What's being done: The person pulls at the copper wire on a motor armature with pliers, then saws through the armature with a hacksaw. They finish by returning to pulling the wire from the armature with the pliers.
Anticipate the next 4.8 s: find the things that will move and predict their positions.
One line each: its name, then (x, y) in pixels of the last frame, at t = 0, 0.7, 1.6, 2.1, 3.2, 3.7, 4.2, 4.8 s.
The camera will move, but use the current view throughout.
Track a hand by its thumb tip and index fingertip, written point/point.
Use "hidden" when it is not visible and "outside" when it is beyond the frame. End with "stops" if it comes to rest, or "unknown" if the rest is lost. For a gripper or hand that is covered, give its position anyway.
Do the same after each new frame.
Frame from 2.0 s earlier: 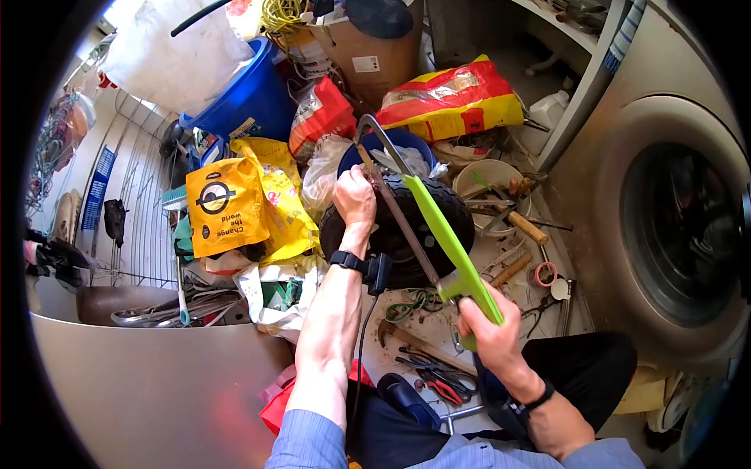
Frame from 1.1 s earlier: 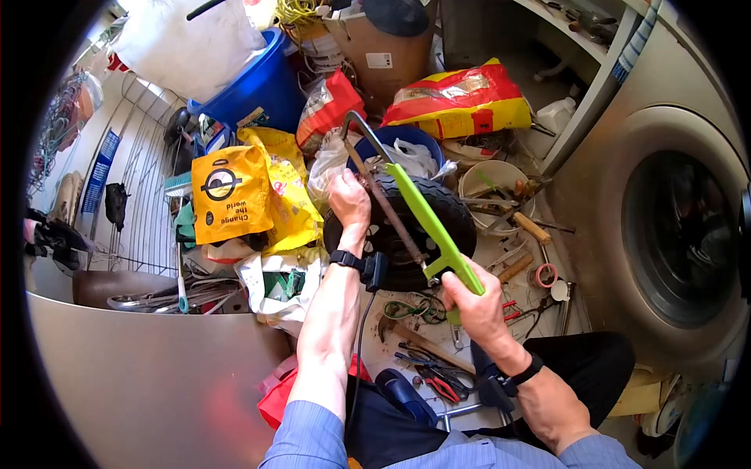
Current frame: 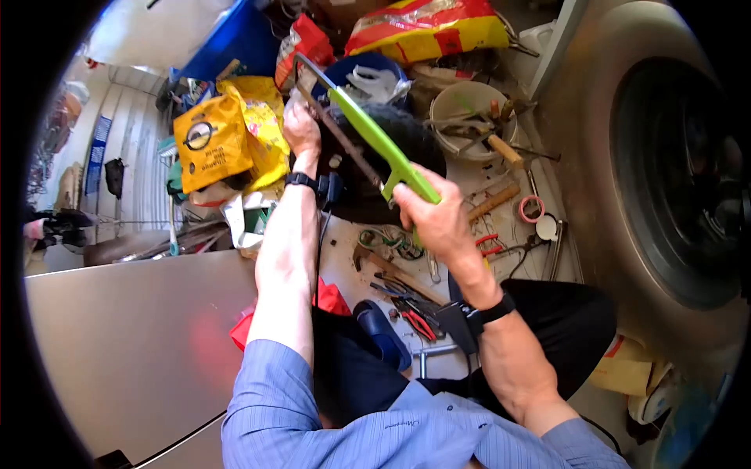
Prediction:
green-handled hacksaw: (370, 138) (364, 137) (318, 110) (310, 95) (345, 135) (323, 107) (312, 86) (356, 171)
right hand: (399, 185)/(392, 172) (393, 198)/(389, 177) (337, 155)/(335, 147) (327, 135)/(325, 130) (366, 199)/(361, 189) (339, 153)/(337, 148) (329, 113)/(332, 123) (389, 257)/(385, 247)

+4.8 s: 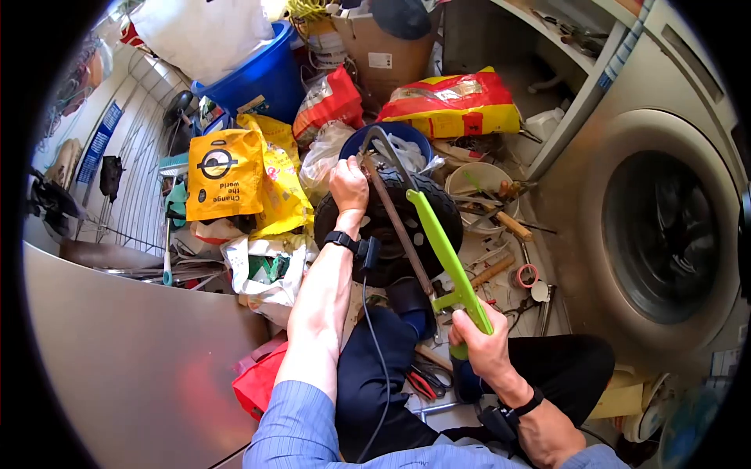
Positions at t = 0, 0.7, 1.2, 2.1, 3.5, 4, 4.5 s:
green-handled hacksaw: (428, 234) (479, 204) (424, 166) (448, 170) stops
copper-wound motor armature: (360, 168) (357, 167) (307, 200) (351, 367) (409, 339) (338, 305) (316, 303)
red-handled long-nose pliers: (486, 303) (486, 303) (486, 303) hidden (511, 249) (413, 291) (404, 288)
left hand: (352, 153)/(353, 163) (348, 148)/(351, 159) (291, 176)/(307, 183) (344, 332)/(364, 353) (418, 361)/(412, 321) (355, 319)/(353, 291) (338, 311)/(333, 293)
right hand: (457, 310)/(450, 302) (510, 260)/(515, 228) (462, 167)/(455, 162) (544, 310)/(542, 300) (506, 258)/(510, 255) (394, 329)/(389, 322) (419, 293)/(397, 271)

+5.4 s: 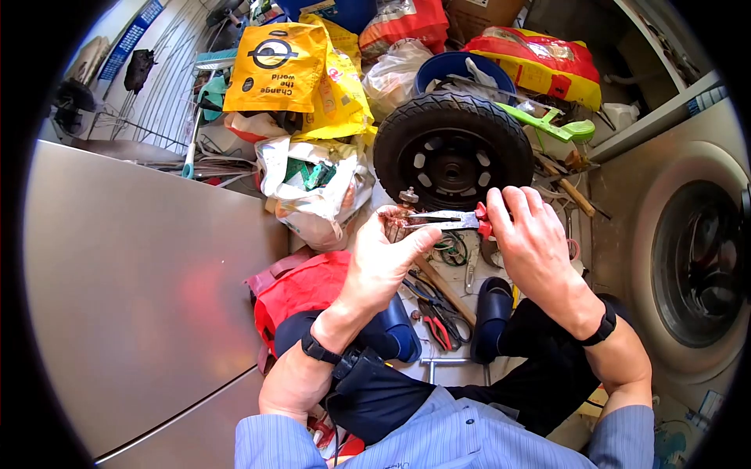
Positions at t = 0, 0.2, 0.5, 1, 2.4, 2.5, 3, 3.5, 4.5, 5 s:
copper-wound motor armature: (399, 220) (400, 222) (403, 224) (404, 215) (405, 213) (406, 214) (406, 221) (408, 217) (402, 214) (414, 218)
red-handled long-nose pliers: (478, 220) (479, 220) (483, 221) (484, 229) (487, 221) (484, 220) (483, 228) (485, 237) (498, 226) (490, 224)
left hand: (435, 228)/(420, 215) (436, 228)/(421, 217) (441, 231)/(426, 224) (443, 220)/(427, 211) (443, 222)/(421, 206) (446, 223)/(423, 206) (440, 233)/(423, 220) (449, 224)/(429, 213) (437, 216)/(417, 204) (456, 223)/(432, 204)
right hand: (498, 221)/(498, 192) (495, 217)/(497, 190) (500, 218)/(502, 190) (501, 233)/(503, 221) (510, 226)/(508, 202) (512, 228)/(506, 198) (500, 230)/(500, 216) (500, 244)/(503, 238) (514, 241)/(512, 225) (508, 227)/(510, 212)

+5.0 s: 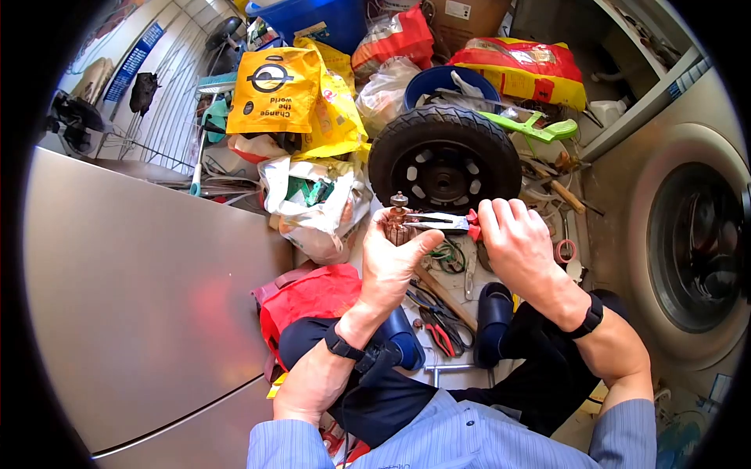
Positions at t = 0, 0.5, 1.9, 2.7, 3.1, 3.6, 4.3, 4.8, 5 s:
copper-wound motor armature: (398, 222) (393, 224) (403, 223) (402, 228) (401, 230) (412, 225) (414, 228) (421, 223) (417, 223)
red-handled long-nose pliers: (471, 224) (465, 232) (477, 233) (470, 243) (471, 248) (477, 238) (483, 248) (489, 240) (486, 238)
left hand: (435, 224)/(414, 209) (430, 227)/(416, 221) (428, 229)/(418, 213) (432, 227)/(417, 221) (422, 230)/(417, 222) (438, 227)/(431, 217) (429, 232)/(426, 225) (440, 238)/(431, 211) (438, 240)/(429, 211)
right hand: (488, 226)/(489, 212) (479, 233)/(483, 225) (497, 238)/(497, 225) (488, 252)/(491, 243) (482, 260)/(486, 251) (495, 246)/(494, 235) (489, 262)/(492, 252) (510, 248)/(508, 235) (506, 244)/(505, 227)

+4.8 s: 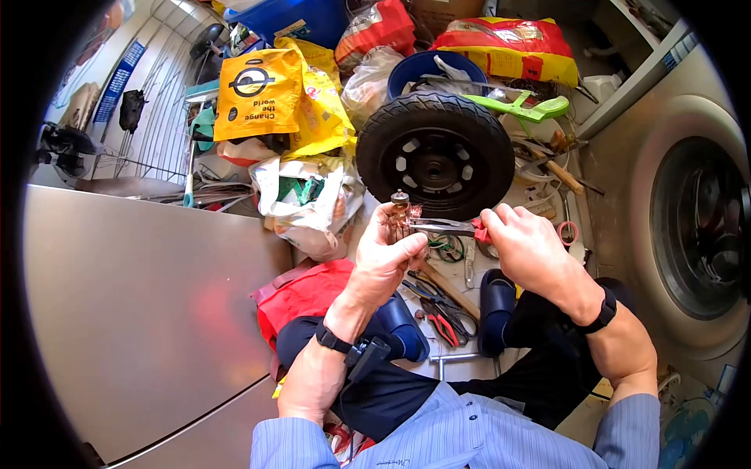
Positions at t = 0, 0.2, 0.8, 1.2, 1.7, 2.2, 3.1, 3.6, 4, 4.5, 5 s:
copper-wound motor armature: (401, 218) (398, 217) (393, 217) (388, 217) (376, 219) (377, 220) (387, 218) (379, 215) (393, 219) stops
red-handled long-nose pliers: (476, 230) (473, 228) (462, 227) (459, 230) (452, 237) (462, 229) (453, 240) (457, 238) (463, 234) stops
left hand: (421, 232)/(412, 204) (421, 234)/(410, 204) (416, 235)/(405, 209) (412, 228)/(396, 203) (401, 234)/(392, 229) (406, 235)/(395, 217) (412, 238)/(400, 229) (407, 228)/(396, 217) (409, 227)/(397, 214) (394, 224)/(384, 215) (403, 225)/(392, 212)
right hand: (499, 238)/(496, 224) (495, 234)/(492, 216) (480, 231)/(481, 212) (476, 233)/(479, 226) (470, 243)/(469, 234) (481, 239)/(473, 216) (472, 245)/(472, 232) (475, 250)/(469, 235) (485, 243)/(474, 228) (482, 247)/(474, 236) (481, 245)/(476, 234)

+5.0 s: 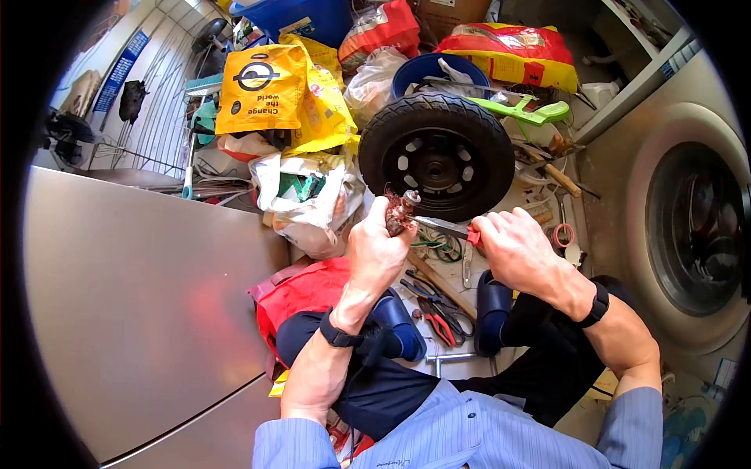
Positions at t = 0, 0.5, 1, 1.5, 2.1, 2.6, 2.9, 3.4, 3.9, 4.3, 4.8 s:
copper-wound motor armature: (400, 213) (396, 220) (388, 215) (402, 222) (425, 249) (421, 246) (419, 251) (429, 259) (428, 256) (424, 252) (425, 243)
red-handled long-nose pliers: (471, 234) (460, 247) (465, 231) (478, 239) (489, 248) (481, 253) (480, 252) (483, 256) (483, 256) (479, 261) (485, 257)
left hand: (411, 220)/(400, 207) (427, 239)/(412, 226) (413, 230)/(403, 222) (425, 242)/(424, 222) (441, 261)/(444, 250) (436, 257)/(437, 245) (438, 260)/(435, 246) (453, 267)/(438, 254) (453, 259)/(431, 250) (450, 261)/(423, 247) (450, 255)/(434, 240)
right hand: (486, 240)/(482, 229) (463, 258)/(465, 242) (465, 244)/(463, 224) (489, 245)/(482, 229) (506, 250)/(497, 237) (496, 252)/(489, 239) (498, 254)/(490, 235) (504, 255)/(491, 232) (502, 256)/(498, 243) (496, 264)/(490, 238) (496, 258)/(495, 250)

